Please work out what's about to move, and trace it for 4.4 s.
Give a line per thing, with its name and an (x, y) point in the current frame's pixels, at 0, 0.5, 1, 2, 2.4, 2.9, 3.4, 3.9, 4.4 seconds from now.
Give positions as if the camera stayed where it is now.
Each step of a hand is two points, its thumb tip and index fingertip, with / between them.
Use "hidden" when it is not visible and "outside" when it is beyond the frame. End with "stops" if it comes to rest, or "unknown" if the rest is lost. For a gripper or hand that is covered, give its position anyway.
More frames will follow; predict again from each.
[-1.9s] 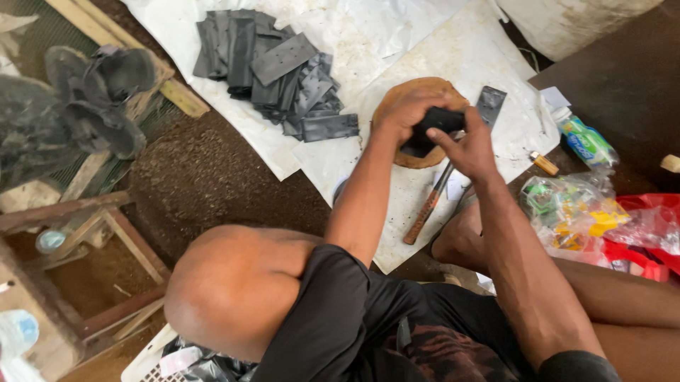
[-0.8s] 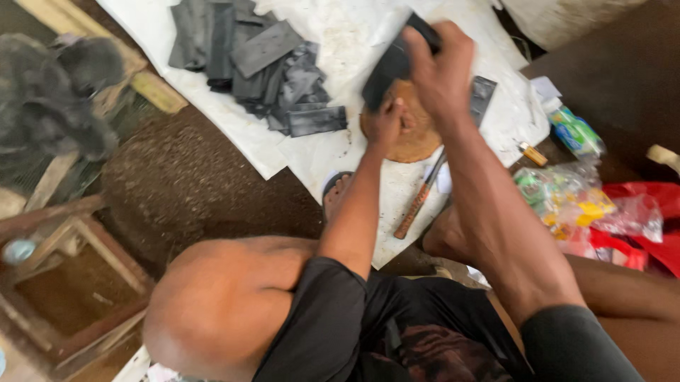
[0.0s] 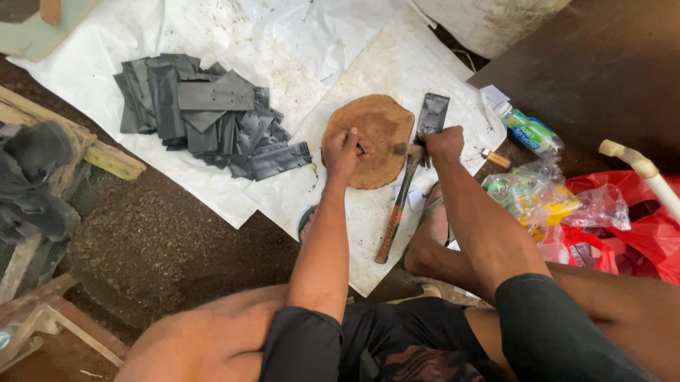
flat black perforated polybag: (431, 119) (419, 93) (389, 110) (382, 111) (373, 106) (352, 141) (362, 137) stops
left hand: (356, 126)/(363, 134) (342, 110)/(355, 116) (381, 106)/(361, 103) (346, 120)/(339, 122) (349, 115)/(340, 114) (322, 113)/(306, 121) (348, 108)/(349, 105) (355, 117)/(356, 116) (355, 117)/(356, 114)
right hand: (414, 126)/(443, 128) (413, 90)/(424, 92) (389, 117)/(404, 89) (411, 117)/(405, 108) (400, 110)/(403, 103) (400, 116)/(410, 108) (396, 174)/(410, 185) stops

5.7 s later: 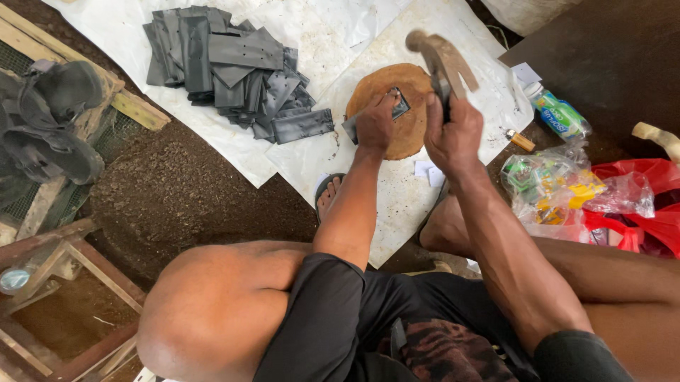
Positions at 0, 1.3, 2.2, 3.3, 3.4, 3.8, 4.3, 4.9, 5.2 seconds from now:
flat black perforated polybag: (391, 107) (368, 95) (386, 130) (226, 52) stops
claw hammer with orange handle: (444, 93) (428, 147) (406, 176) stops
stack of black polybags: hidden hidden hidden hidden hidden hidden (584, 253) (571, 262) (579, 257)
clear plastic wrapper: hidden hidden hidden hidden hidden hidden (584, 253) (571, 262) (579, 257)
left hand: (395, 97)/(398, 89) (346, 71)/(357, 69) (392, 80)/(392, 87) (396, 115)/(392, 107) (392, 118)/(387, 109) (413, 111)/(409, 95) (525, 231)/(541, 219) (512, 219)/(522, 209) (511, 198)/(516, 188)
right hand: (435, 97)/(440, 94) (424, 116)/(423, 128) (392, 113)/(401, 107) unknown

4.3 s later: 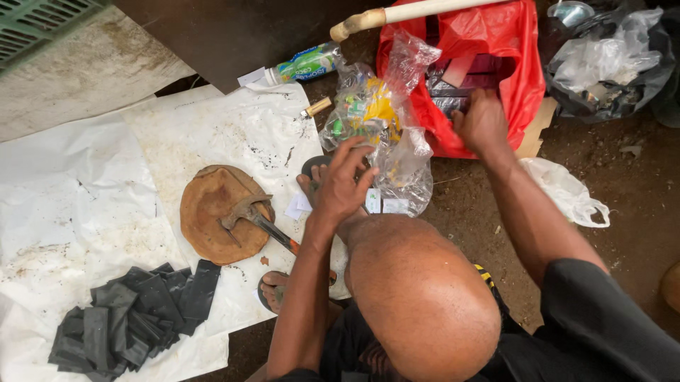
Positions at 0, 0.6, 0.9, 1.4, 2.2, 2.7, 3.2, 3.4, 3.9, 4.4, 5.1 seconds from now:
stack of black polybags: (450, 95) (455, 107) (456, 96) (455, 96) (196, 150) (135, 203) (140, 200) (147, 195) (106, 224) (109, 236) (136, 205)
clear plastic wrapper: (450, 95) (455, 107) (456, 96) (455, 96) (196, 134) (135, 203) (140, 200) (147, 195) (97, 223) (109, 236) (136, 205)
small white paper label: hidden hidden hidden hidden (191, 174) (105, 208) (107, 222) (107, 227) (108, 239) hidden hidden
left hand: (374, 171)/(370, 151) (356, 176)/(353, 161) (333, 172)/(329, 159) (317, 168)/(314, 158) (240, 191)/(180, 126) (147, 230)/(107, 205) (89, 229)/(118, 190) (98, 226)/(122, 188) (112, 236)/(55, 237) (129, 230)/(69, 251) (149, 205)/(112, 228)
right hand: (458, 109)/(472, 98) (452, 132)/(460, 110) (460, 106)/(468, 93) (467, 123)/(454, 91) (212, 210)/(89, 187) (82, 181)/(113, 170) (154, 205)/(159, 202) (159, 219)/(162, 216) (146, 212)/(136, 204) (110, 237)/(102, 229) (137, 209)/(145, 208)

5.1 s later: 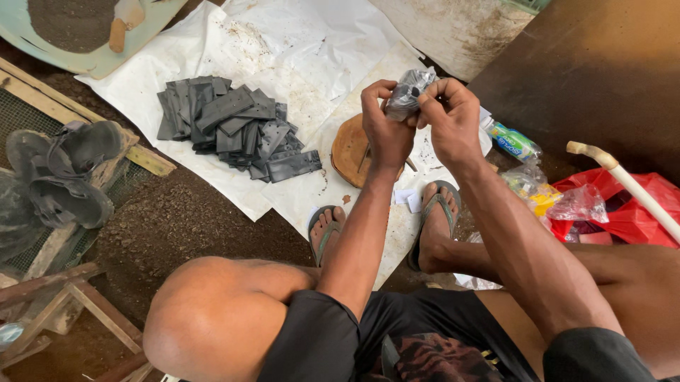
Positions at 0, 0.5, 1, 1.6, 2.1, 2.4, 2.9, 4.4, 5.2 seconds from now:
stack of black polybags: (408, 95) (405, 123) (399, 125) (398, 125) (398, 123) (394, 126) (390, 132) (391, 139) (394, 126)
clear plastic wrapper: (408, 95) (405, 123) (400, 123) (400, 123) (400, 119) (405, 131) (409, 135) (394, 162) (373, 169)
left hand: (417, 104)/(393, 89) (408, 123)/(398, 115) (390, 124)/(384, 123) (400, 124)/(383, 132) (393, 129)/(387, 140) (382, 132)/(375, 128) (400, 143)/(383, 124) (373, 145)/(390, 115) (377, 137)/(385, 109)
right hand: (420, 98)/(423, 102) (412, 126)/(417, 127) (413, 131)/(417, 132) (410, 122)/(409, 132) (399, 130)/(400, 140) (415, 132)/(412, 134) (425, 119)/(420, 129) (409, 124)/(410, 123) (405, 128)/(405, 129)

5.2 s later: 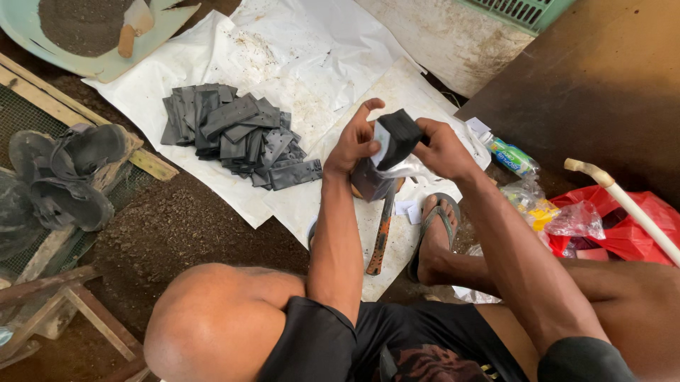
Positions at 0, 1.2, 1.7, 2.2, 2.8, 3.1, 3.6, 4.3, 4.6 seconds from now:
claw hammer with orange handle: (386, 216) (386, 216) (386, 216) (386, 216) (386, 216) (386, 216) (392, 210) (455, 185) (460, 198)
stack of black polybags: (396, 139) (481, 97) (417, 110) (400, 122) (393, 129) (362, 137) (333, 141) (351, 150) (362, 142)
clear plastic wrapper: (377, 180) (478, 197) (462, 219) (462, 219) (462, 219) (462, 219) (462, 219) hidden hidden
small white paper label: (380, 143) (515, 85) (447, 111) (473, 117) (454, 140) (444, 151) (430, 168) stops
left hand: (381, 149)/(388, 122) (456, 199)/(454, 160) (414, 111)/(414, 106) (391, 121)/(391, 109) (409, 121)/(410, 119) (363, 128)/(372, 116) (322, 147)/(340, 109) (352, 154)/(365, 124) (379, 138)/(373, 129)
right hand: (407, 142)/(407, 142) (518, 88)/(508, 83) (448, 111)/(454, 99) (457, 114)/(493, 85) (406, 156)/(415, 124) (402, 158)/(418, 148) (383, 209)/(390, 215) (443, 176)/(445, 182) (428, 150)/(436, 156)

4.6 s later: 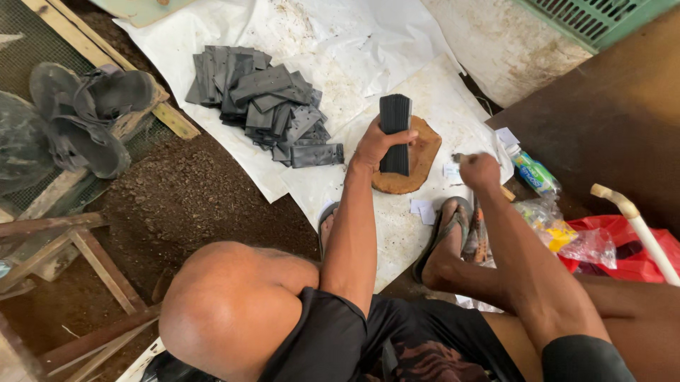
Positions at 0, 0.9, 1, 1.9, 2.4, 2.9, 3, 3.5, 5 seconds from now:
stack of black polybags: (395, 134) (422, 145) (423, 145) (452, 112) (436, 113) (435, 119) (433, 122) (433, 131) (434, 140)
left hand: (415, 133)/(408, 122) (430, 127)/(428, 127) (430, 129)/(429, 127) (467, 97)/(458, 90) (453, 102)/(447, 90) (455, 111)/(450, 98) (452, 112)/(448, 102) (445, 117)/(446, 114) (450, 134)/(446, 119)
right hand: (457, 153)/(463, 160) (446, 147)/(447, 142) (435, 146)/(438, 142) (471, 108)/(471, 108) (458, 106)/(458, 106) (456, 112)/(455, 117) (456, 114)/(454, 119) (453, 124)/(454, 127) (456, 127)/(456, 129)

